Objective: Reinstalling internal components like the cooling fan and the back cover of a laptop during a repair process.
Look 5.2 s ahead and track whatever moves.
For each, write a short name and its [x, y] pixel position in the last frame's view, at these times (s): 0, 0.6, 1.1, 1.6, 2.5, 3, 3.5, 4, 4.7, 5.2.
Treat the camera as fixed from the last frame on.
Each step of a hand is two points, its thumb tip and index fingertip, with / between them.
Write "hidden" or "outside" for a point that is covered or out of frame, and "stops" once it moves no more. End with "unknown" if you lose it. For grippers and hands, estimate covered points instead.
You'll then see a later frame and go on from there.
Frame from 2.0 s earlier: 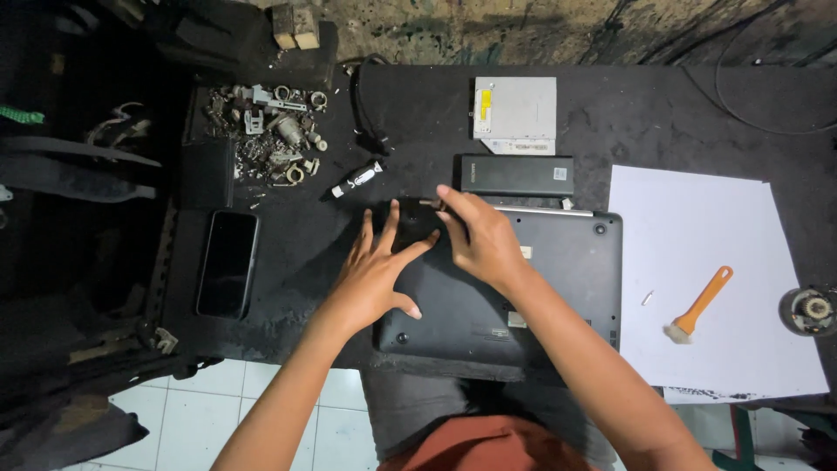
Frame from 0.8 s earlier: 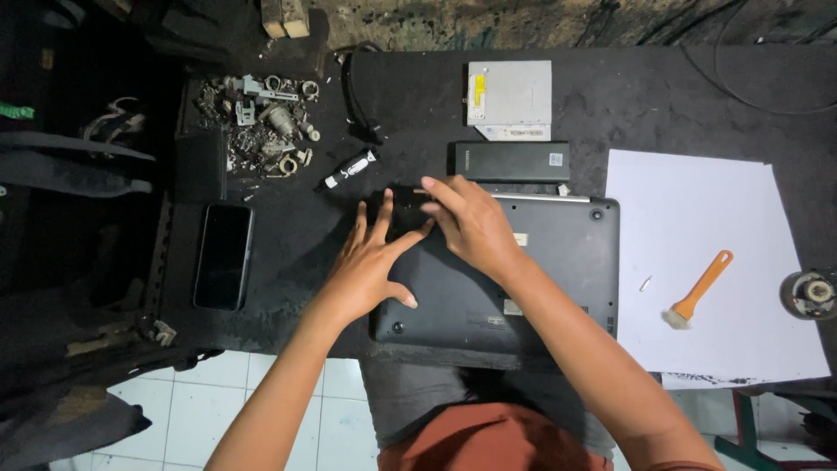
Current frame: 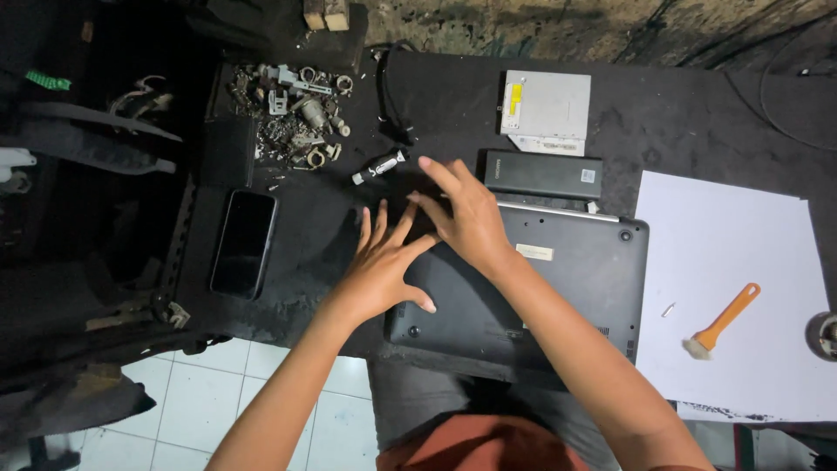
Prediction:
small black screwdriver: [429, 187] [442, 168] [441, 164] [437, 171] [412, 254] [405, 259] [403, 268] [399, 271] [396, 341] [400, 347]
left hand: [433, 312]/[438, 240] [412, 319]/[430, 233] [411, 317]/[433, 232] [411, 318]/[432, 234] [414, 318]/[430, 227] [412, 316]/[435, 218] stops
right hand: [420, 198]/[423, 158] [432, 186]/[451, 134] [428, 185]/[454, 129] [428, 190]/[445, 141] [408, 269]/[421, 229] [407, 272]/[398, 249] [406, 274]/[391, 263] [419, 273]/[399, 262] [395, 348]/[397, 341] [399, 351]/[384, 358]

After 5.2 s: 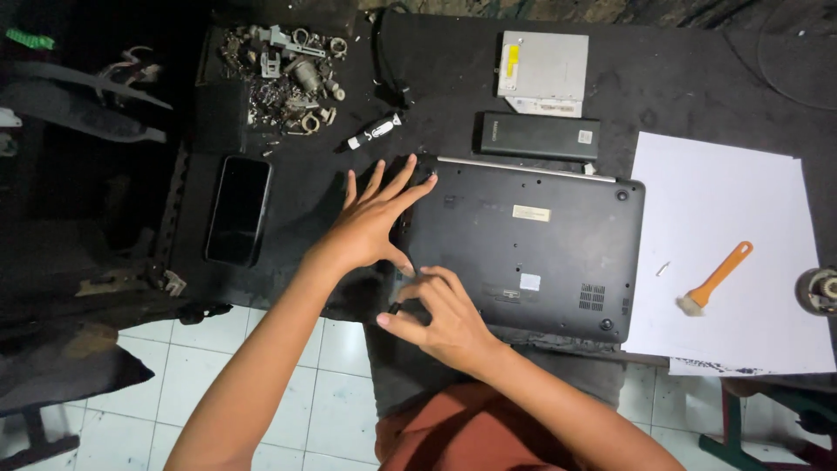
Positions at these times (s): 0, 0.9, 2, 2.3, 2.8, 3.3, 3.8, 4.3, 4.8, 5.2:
small black screwdriver: [396, 305] [510, 312] [492, 328] [487, 320] [561, 274] [529, 267] stops
right hand: [395, 310]/[380, 314] [501, 315]/[542, 319] [486, 327]/[495, 327] [496, 323]/[488, 324] [541, 280]/[593, 264] [522, 276]/[538, 251] [526, 274]/[539, 250] [523, 277]/[541, 264] [527, 273]/[547, 259] [529, 273]/[545, 260]

